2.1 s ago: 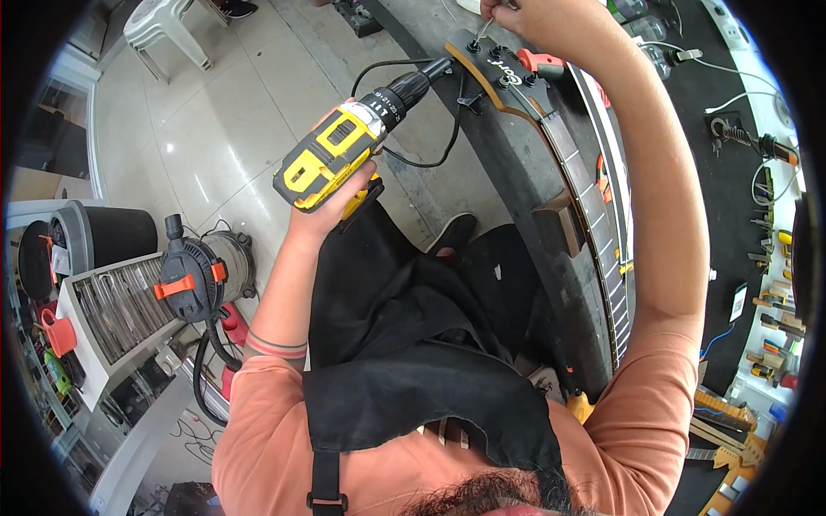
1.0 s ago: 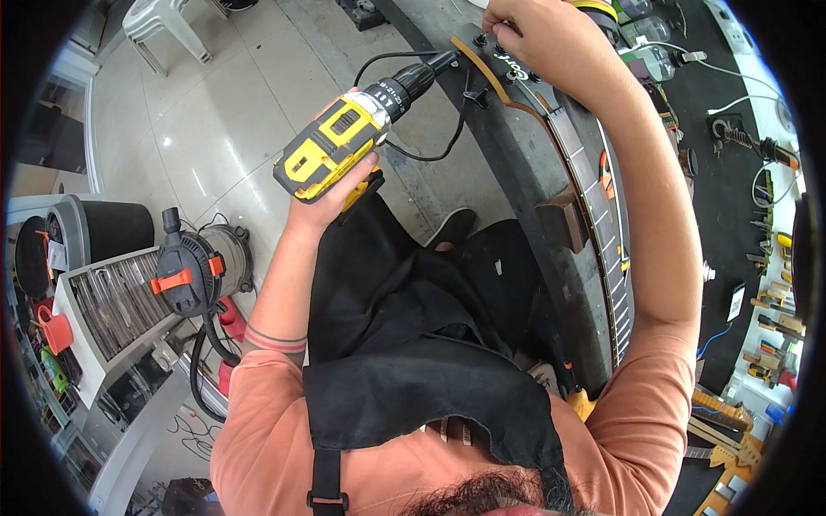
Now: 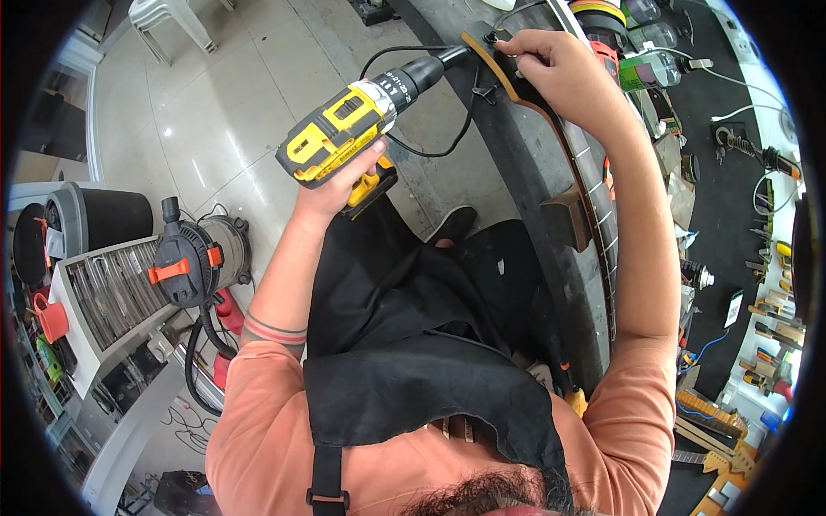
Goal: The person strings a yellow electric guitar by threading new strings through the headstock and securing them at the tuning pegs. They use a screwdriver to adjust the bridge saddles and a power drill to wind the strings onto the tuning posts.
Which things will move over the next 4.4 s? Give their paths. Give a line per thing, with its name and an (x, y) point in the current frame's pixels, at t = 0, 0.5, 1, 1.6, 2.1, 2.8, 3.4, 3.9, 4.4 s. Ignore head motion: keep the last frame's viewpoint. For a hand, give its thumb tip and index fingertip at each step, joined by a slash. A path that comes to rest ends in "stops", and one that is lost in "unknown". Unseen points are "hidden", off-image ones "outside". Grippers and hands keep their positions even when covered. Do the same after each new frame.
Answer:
left hand: (379, 146)/(373, 121) (380, 144)/(378, 124) (382, 144)/(377, 131) (383, 147)/(379, 135) (383, 146)/(380, 136) (377, 152)/(376, 133) (376, 155)/(374, 129) (375, 155)/(372, 127) (380, 153)/(370, 103)

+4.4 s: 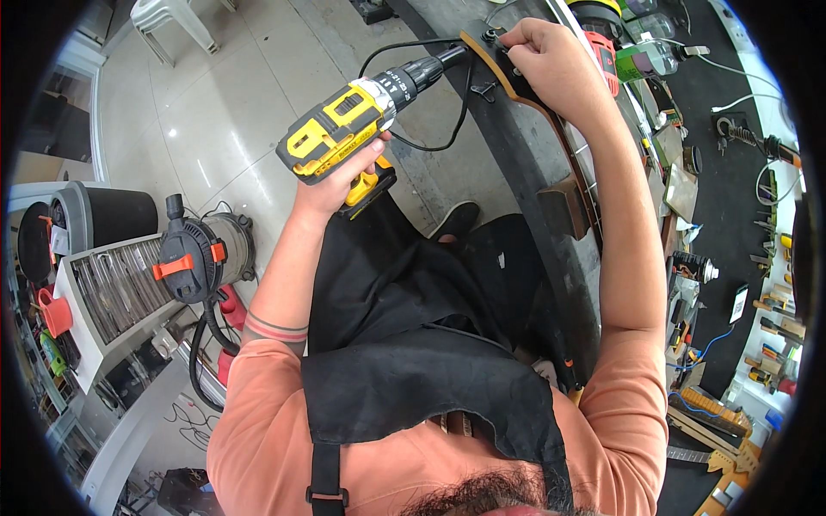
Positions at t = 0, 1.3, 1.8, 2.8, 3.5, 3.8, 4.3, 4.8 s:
metal bass string: (585, 178) (586, 178) (586, 179) (587, 179) (601, 221) stops
left hand: (377, 146)/(366, 97) (374, 143)/(373, 125) stops
right hand: (518, 49)/(508, 39) (519, 50)/(509, 40) (517, 49)/(510, 37) (521, 54)/(510, 42) (593, 137)/(582, 124) stops

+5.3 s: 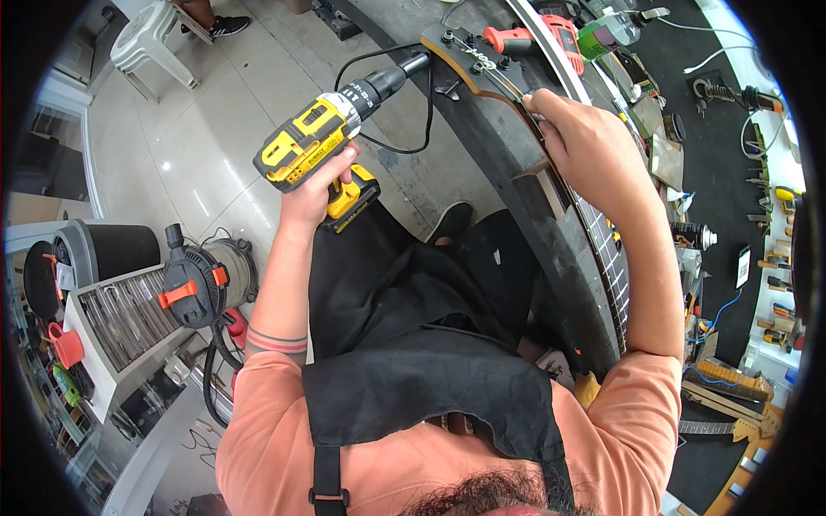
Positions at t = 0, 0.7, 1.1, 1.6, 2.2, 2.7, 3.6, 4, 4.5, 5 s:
yellow and black cordless drill: (318, 134) (319, 138) (320, 139) (319, 136) (320, 135) (320, 139) (295, 205) (345, 237) (361, 249) (363, 248)
metal bass string: (585, 209) (587, 221) (588, 222) (575, 196) (573, 189) stops
left hand: (350, 153)/(349, 139) (349, 153)/(349, 136) (351, 154)/(348, 139) (348, 154)/(346, 127) (350, 153)/(347, 129) (349, 157)/(345, 130) (316, 222)/(311, 201) (347, 255)/(355, 205) (362, 263)/(373, 220) (364, 262)/(377, 219)
right hand: (550, 122)/(542, 108) (554, 128)/(550, 114) (554, 128)/(553, 117) (563, 129)/(566, 112) (588, 170)/(585, 156) (603, 233)/(610, 227) (616, 245)/(626, 258) (605, 256)/(616, 262) (621, 254)/(626, 253) (614, 260)/(625, 273)

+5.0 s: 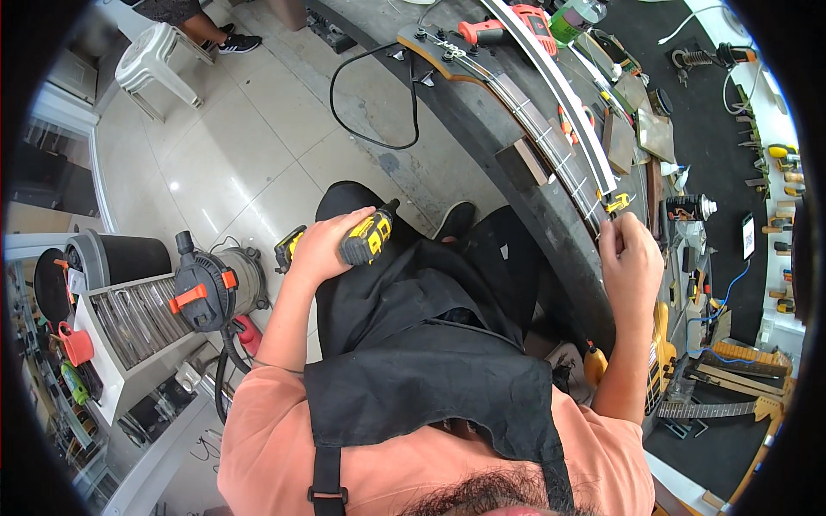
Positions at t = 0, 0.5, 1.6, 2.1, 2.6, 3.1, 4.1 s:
yellow and black cordless drill: (361, 239) (362, 237) (355, 223) (370, 214) (383, 217) (379, 216) (389, 216)
metal bass string: (561, 168) (561, 179) (586, 255) stops
left hand: (363, 253)/(373, 209) (362, 252)/(373, 208) (349, 238)/(368, 203) (361, 230)/(380, 198) (370, 230)/(397, 199) (365, 233)/(391, 203) (372, 232)/(398, 203)
right hand: (607, 228)/(620, 239) (610, 229)/(619, 230) (492, 319)/(496, 317) (575, 343)/(592, 329) (599, 335)/(639, 320) (608, 335)/(645, 324) (587, 386)/(600, 381)

